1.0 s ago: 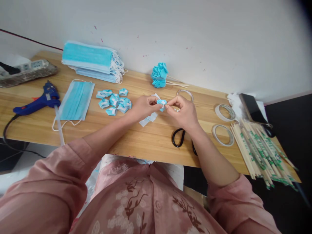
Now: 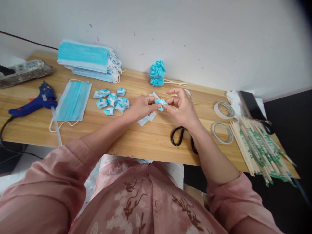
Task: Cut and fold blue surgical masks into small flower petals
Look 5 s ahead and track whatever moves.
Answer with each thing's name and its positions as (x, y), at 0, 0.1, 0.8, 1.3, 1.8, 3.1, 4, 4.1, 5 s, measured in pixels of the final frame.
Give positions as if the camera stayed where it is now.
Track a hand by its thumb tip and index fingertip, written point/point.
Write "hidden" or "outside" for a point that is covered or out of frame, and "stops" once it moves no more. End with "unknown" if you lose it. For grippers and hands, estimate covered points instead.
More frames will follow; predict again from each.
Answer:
folded blue mask petal: (161, 104) (161, 104) (162, 102) (162, 100) (164, 99) (167, 107) (163, 100) (164, 100) (166, 106)
left hand: (160, 106)/(156, 109) (160, 106)/(157, 110) (161, 106)/(156, 108) (160, 106)/(157, 107) (160, 103)/(159, 104) (163, 107)/(158, 111) (160, 101)/(156, 103) (160, 101)/(156, 104) (162, 104)/(158, 109)
right hand: (163, 106)/(167, 95) (163, 106)/(167, 95) (164, 105)/(167, 91) (163, 106)/(165, 90) (165, 103)/(167, 87) (167, 98)/(166, 88) (166, 99)/(165, 89) (169, 96)/(166, 89) (165, 99)/(165, 90)

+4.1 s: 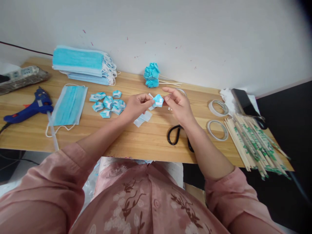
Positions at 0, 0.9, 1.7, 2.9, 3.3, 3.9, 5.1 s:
folded blue mask petal: (158, 101) (160, 107) (155, 96) hidden hidden (100, 105) (100, 105)
white and blue cut mask piece: (151, 100) (151, 100) (151, 100) (151, 100) (147, 103) (153, 106) (150, 108)
left hand: (155, 102)/(151, 104) (157, 104)/(153, 109) (151, 95)/(146, 101) (94, 94)/(91, 100) (122, 102)/(122, 112) (163, 98)/(161, 98) (159, 111)/(155, 112)
right hand: (163, 97)/(160, 90) (159, 100)/(160, 91) (166, 93)/(164, 89) (162, 99)/(160, 96) (160, 99)/(157, 100) (167, 102)/(167, 102) (161, 108)/(161, 110)

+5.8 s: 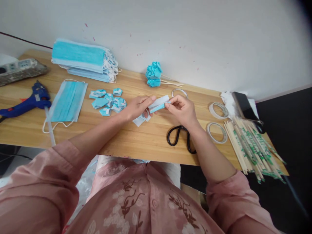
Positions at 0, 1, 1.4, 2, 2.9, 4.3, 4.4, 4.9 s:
left hand: (159, 99)/(156, 111) (155, 109)/(156, 108) (154, 105)/(155, 101) (160, 103)/(155, 109) (155, 96)/(152, 104) (158, 99)/(156, 102) (158, 98)/(155, 102) (162, 104)/(159, 107)
right hand: (164, 105)/(169, 107) (162, 106)/(162, 104) (165, 102)/(169, 105) (165, 101)/(168, 104) (163, 104)/(167, 111) (161, 108)/(164, 113) (160, 108)/(164, 113) (162, 105)/(161, 104)

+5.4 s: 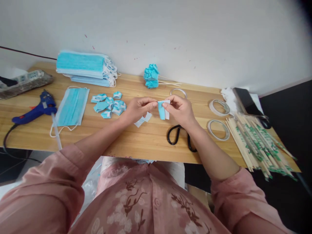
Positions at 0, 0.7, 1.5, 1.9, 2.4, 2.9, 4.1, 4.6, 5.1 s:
white and blue cut mask piece: (163, 109) (158, 100) (157, 102) (148, 96) (153, 101) stops
left hand: (159, 105)/(158, 108) (157, 100)/(151, 104) (157, 104)/(155, 101) (148, 95)/(147, 97) (154, 99)/(153, 99) (156, 104)/(154, 102) (161, 107)/(158, 104) (160, 108)/(157, 103) (157, 104)/(156, 102)
right hand: (161, 104)/(164, 106) (158, 109)/(156, 98) (159, 111)/(155, 97) (164, 106)/(161, 92) (160, 108)/(153, 107) (158, 108)/(154, 109) (163, 106)/(163, 109) (159, 109)/(159, 105) (158, 109)/(158, 110)

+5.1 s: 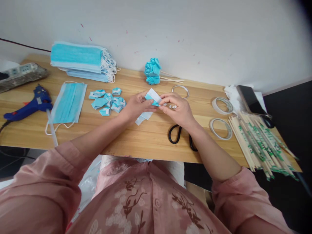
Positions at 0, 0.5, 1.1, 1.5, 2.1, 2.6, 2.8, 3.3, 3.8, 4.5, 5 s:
white and blue cut mask piece: (153, 98) (153, 100) (155, 100) (158, 96) (163, 100) (162, 101) (162, 101) (163, 104) (163, 104) (162, 100) (162, 100)
left hand: (159, 101)/(157, 99) (161, 107)/(158, 97) (161, 106)/(159, 96) (158, 104)/(155, 86) (164, 104)/(155, 107) (158, 104)/(155, 107) (157, 103)/(155, 105) (158, 107)/(156, 107) (159, 109)/(154, 113) (158, 107)/(153, 109) (160, 101)/(153, 108)
right hand: (159, 107)/(159, 107) (161, 105)/(160, 106) (161, 104)/(161, 98) (159, 104)/(161, 90) (155, 108)/(158, 90) (160, 102)/(162, 101) (160, 102)/(164, 102) (160, 103)/(163, 106) (160, 102)/(163, 107) (158, 106)/(160, 106) (158, 105)/(161, 104)

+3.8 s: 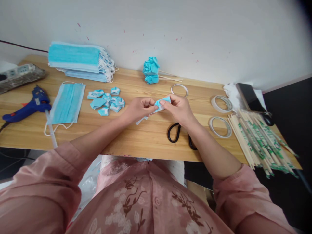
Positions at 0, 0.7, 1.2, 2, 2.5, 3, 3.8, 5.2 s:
left hand: (157, 109)/(152, 112) (157, 106)/(152, 108) (159, 100)/(152, 108) (158, 103)/(151, 111) (157, 104)/(152, 111) (156, 105)/(153, 112) (156, 100)/(152, 108) (160, 105)/(153, 112)
right hand: (158, 101)/(162, 106) (157, 105)/(159, 105) (157, 105)/(160, 103) (161, 102)/(162, 102) (157, 105)/(159, 91) (162, 104)/(159, 94) (166, 92)/(167, 98) (160, 101)/(163, 104)

